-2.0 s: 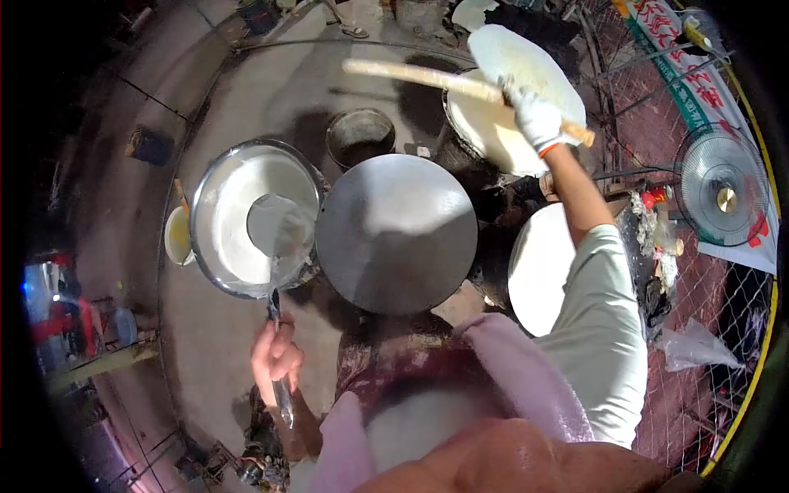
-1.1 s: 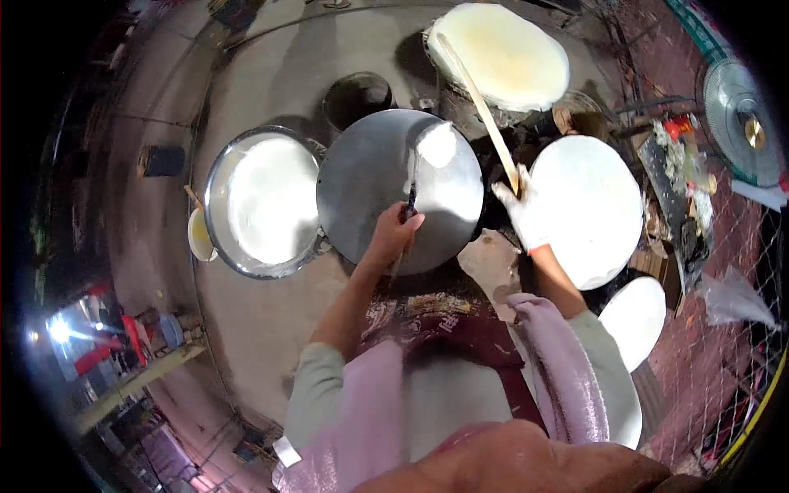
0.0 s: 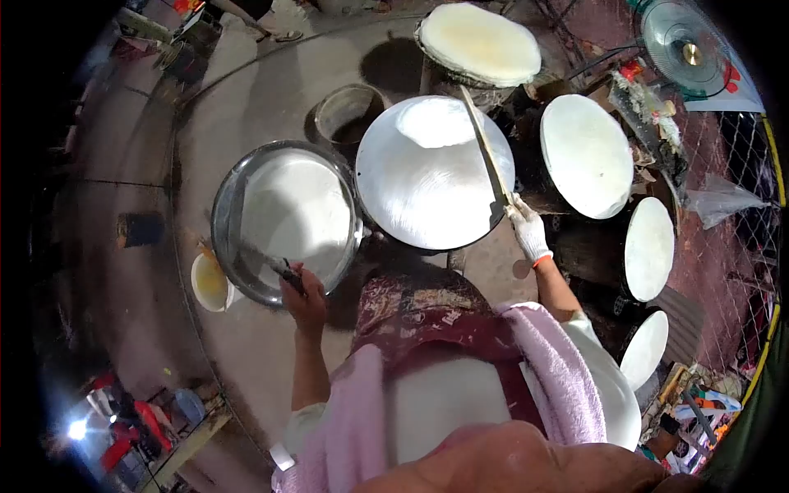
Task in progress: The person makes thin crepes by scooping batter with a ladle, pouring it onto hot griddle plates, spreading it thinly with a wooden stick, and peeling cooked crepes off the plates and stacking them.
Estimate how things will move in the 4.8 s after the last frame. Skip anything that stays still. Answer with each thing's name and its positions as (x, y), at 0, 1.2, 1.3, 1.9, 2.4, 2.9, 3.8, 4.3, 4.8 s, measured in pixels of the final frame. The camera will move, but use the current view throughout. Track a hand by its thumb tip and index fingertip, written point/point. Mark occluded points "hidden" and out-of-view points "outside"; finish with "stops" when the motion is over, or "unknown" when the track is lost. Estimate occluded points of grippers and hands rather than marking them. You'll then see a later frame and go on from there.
metal ladle: (279, 266) (331, 267) (333, 253) (393, 267) (290, 281) (281, 318) (352, 317) (355, 323) (357, 322)
long wooden stick: (491, 158) (435, 151) (439, 174) (460, 213) (377, 222) (393, 231) (478, 208) (483, 159) (492, 145)
left hand: (305, 271)/(308, 266) (353, 286)/(355, 295) (352, 272)/(352, 282) (392, 300)/(384, 299) (314, 313)/(315, 317) (304, 345)/(307, 348) (378, 345)/(380, 351) (383, 346)/(383, 347) (385, 343)/(388, 346)
right hand: (502, 212)/(501, 201) (495, 165)/(484, 161) (501, 179)/(489, 175) (523, 220)/(511, 212) (385, 240)/(384, 235) (423, 259)/(432, 262) (513, 241)/(516, 238) (522, 194)/(526, 174) (520, 201)/(520, 185)

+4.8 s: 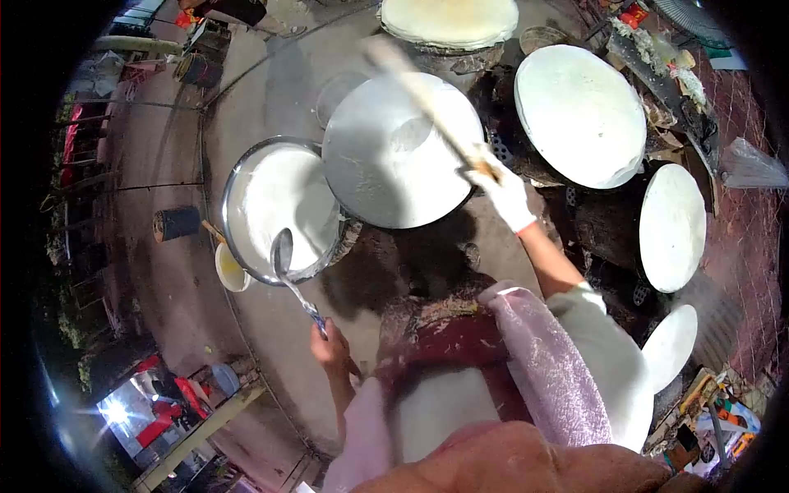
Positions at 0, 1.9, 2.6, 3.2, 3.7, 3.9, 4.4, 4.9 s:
metal ladle: (303, 299) (309, 221) (360, 218) (321, 232) (307, 270) (309, 284) (309, 315) (277, 275)
long wooden stick: (434, 113) (438, 203) (659, 157) (647, 57) outside outside (413, 34) (385, 59)
thin round crepe: (581, 116) (581, 116) (580, 117) (580, 107) (549, 2) outside (447, 11) (447, 11)
left hand: (329, 320)/(333, 323) (302, 231)/(303, 235) (364, 259)/(368, 231) (314, 255)/(326, 248) (310, 287)/(319, 280) (325, 305)/(327, 288) (317, 334)/(326, 319) (285, 283)/(292, 289)
right hand: (474, 171)/(478, 153) (442, 240)/(447, 226) (629, 188)/(629, 184) (637, 105)/(648, 94) outside outside (442, 27)/(437, 22) (436, 101)/(437, 79)

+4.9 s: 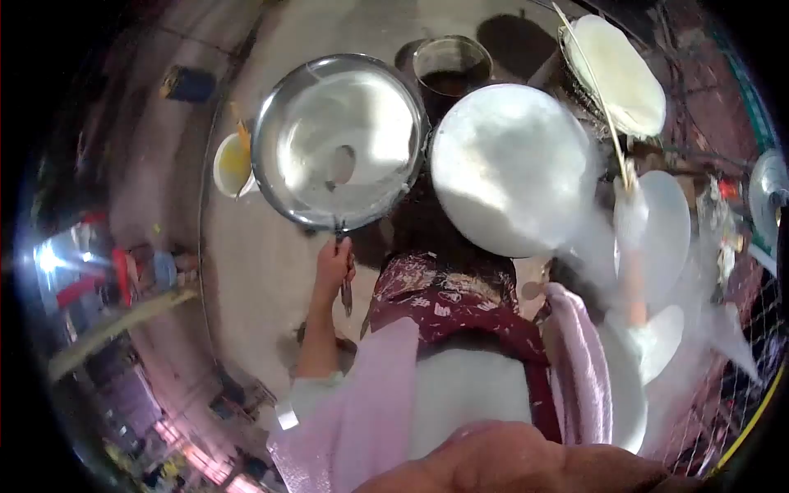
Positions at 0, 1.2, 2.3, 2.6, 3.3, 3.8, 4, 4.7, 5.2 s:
metal ladle: (339, 224) (363, 262) (528, 305) (676, 304) (686, 215) (668, 225) (666, 208) (646, 230) (625, 244)
long wooden stick: (604, 108) (404, 300) (587, 332) (631, 341) (670, 284) (678, 260) (683, 273) (689, 254) (678, 252)
left hand: (348, 239)/(351, 249) (360, 262)/(370, 272) (523, 302)/(519, 320) (670, 303)/(661, 316) (674, 239)/(671, 224) (661, 238)/(658, 235) (653, 235)/(647, 234) (639, 258)/(631, 264) (621, 271)/(613, 271)
right hand: (619, 184)/(628, 166) (420, 356)/(423, 347) (546, 370)/(558, 364) (602, 367)/(608, 362) (653, 306)/(649, 301) (661, 297)/(660, 291) (667, 301)/(665, 297) (681, 291)/(681, 283) (680, 286)/(678, 277)

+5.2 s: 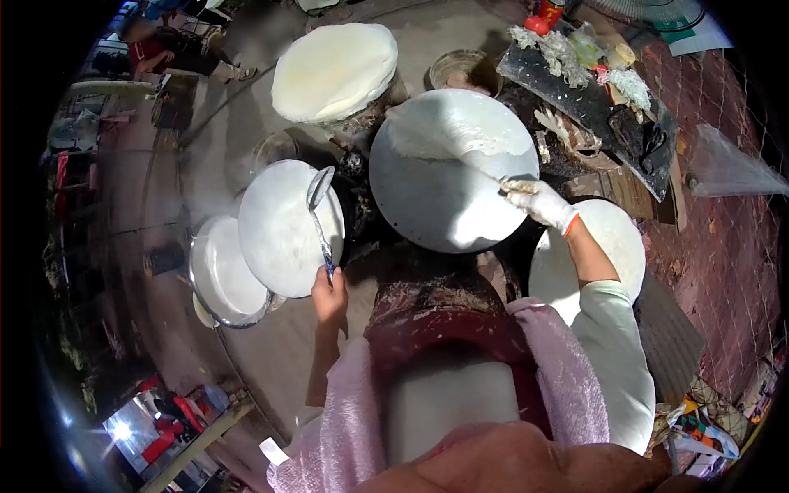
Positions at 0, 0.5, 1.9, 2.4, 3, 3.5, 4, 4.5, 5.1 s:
metal ladle: (324, 244) (324, 257) (291, 245) (263, 278) (293, 284) (324, 294) (324, 300) (362, 282) (432, 176)
long wooden stick: (469, 166) (463, 181) (374, 218) (391, 227) (484, 211) (502, 200) (517, 142) (505, 245) (495, 231)
left hand: (336, 268)/(337, 271) (335, 280)/(336, 285) (301, 276)/(301, 272) (277, 305)/(282, 304) (308, 311)/(315, 312) (340, 320)/(343, 323) (342, 328)/(343, 332) (373, 311)/(373, 320) (434, 189)/(431, 201)
right hand: (511, 198)/(505, 190) (524, 204)/(515, 195) (370, 239)/(369, 241) (404, 261)/(414, 263) (490, 255)/(499, 260) (512, 246)/(517, 251) (531, 164)/(552, 147) (504, 284)/(501, 277) (503, 285)/(507, 272)

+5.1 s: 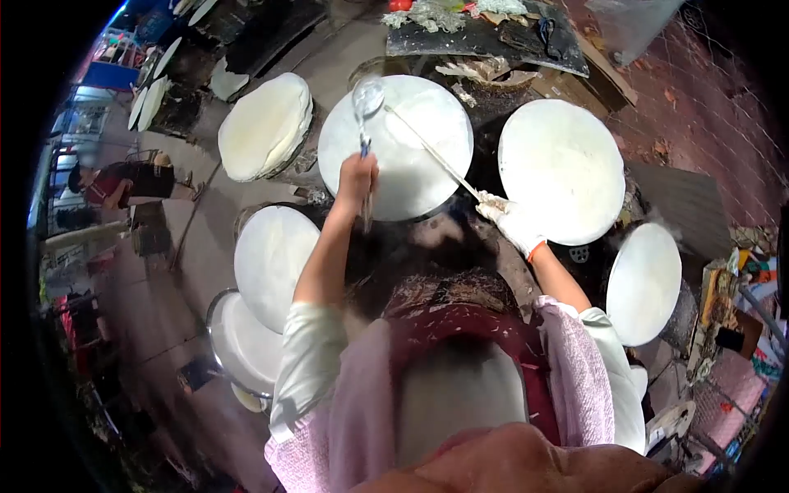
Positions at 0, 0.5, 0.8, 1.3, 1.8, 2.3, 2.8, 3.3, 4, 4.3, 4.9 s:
metal ladle: (365, 145) (368, 184) (330, 190) (334, 221) (382, 243) (322, 311) (238, 360) (246, 393) (255, 408) (251, 400) (265, 347)
long wooden stick: (446, 166) (433, 184) (427, 183) (589, 248) (634, 227) (641, 164) (307, 25) (185, 85) (250, 170) (248, 176) (296, 288)
thin round crepe: (561, 171) (561, 171) (561, 171) (561, 171) (561, 171) (564, 173) (439, 131) (287, 142) (262, 130) stops
left hand: (372, 156)/(376, 167) (377, 184)/(385, 193) (311, 207)/(325, 205) (316, 230)/(343, 233) (349, 266)/(387, 265) (303, 337)/(325, 326) (244, 374)/(251, 367) (254, 409)/(256, 399) (265, 424)/(258, 409) (258, 415)/(253, 401) (268, 360)/(269, 360)
right hand: (480, 208)/(480, 199) (445, 227)/(447, 220) (440, 221)/(440, 214) (559, 280)/(567, 271) (610, 225)/(618, 222) (614, 188)/(621, 184) (382, 104)/(382, 67) (221, 93)/(222, 89) (261, 148)/(251, 148) (262, 152)/(251, 151) (325, 316)/(317, 298)

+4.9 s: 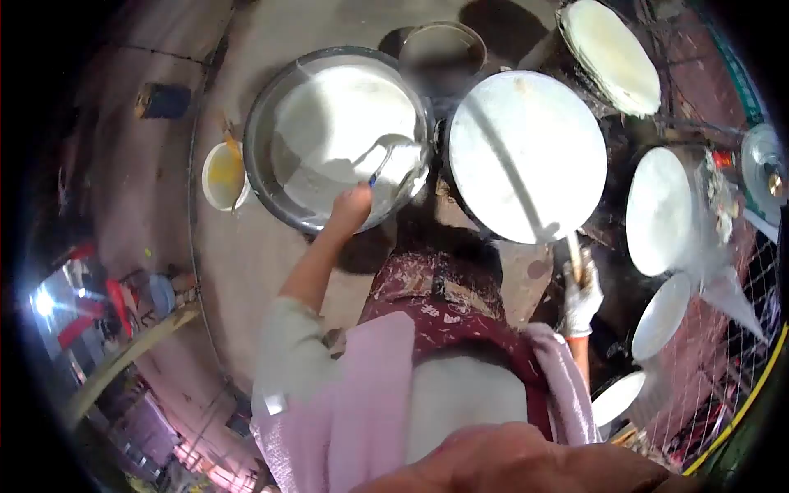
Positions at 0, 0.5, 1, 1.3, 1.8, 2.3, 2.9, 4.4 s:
metal ladle: (376, 175) (374, 182) (375, 271) (259, 331) (335, 308) (593, 382) (669, 354) (687, 309)
long wooden stick: (561, 210) (467, 252) (422, 291) (463, 323) (540, 330) (568, 387) (652, 364) (671, 333)
left hand: (363, 193)/(360, 192) (372, 191)/(369, 205) (370, 268)/(383, 274) (252, 335)/(277, 349) (338, 332)/(351, 330) (593, 378)/(584, 386) (667, 355)/(662, 358) (678, 323)/(675, 320)
right hand: (572, 271)/(586, 254) (474, 323)/(493, 304) (442, 345)/(441, 334) (469, 385)/(482, 367) (502, 382)/(522, 370) (525, 404)/(534, 403) (626, 376)/(630, 380) (654, 356)/(651, 351)

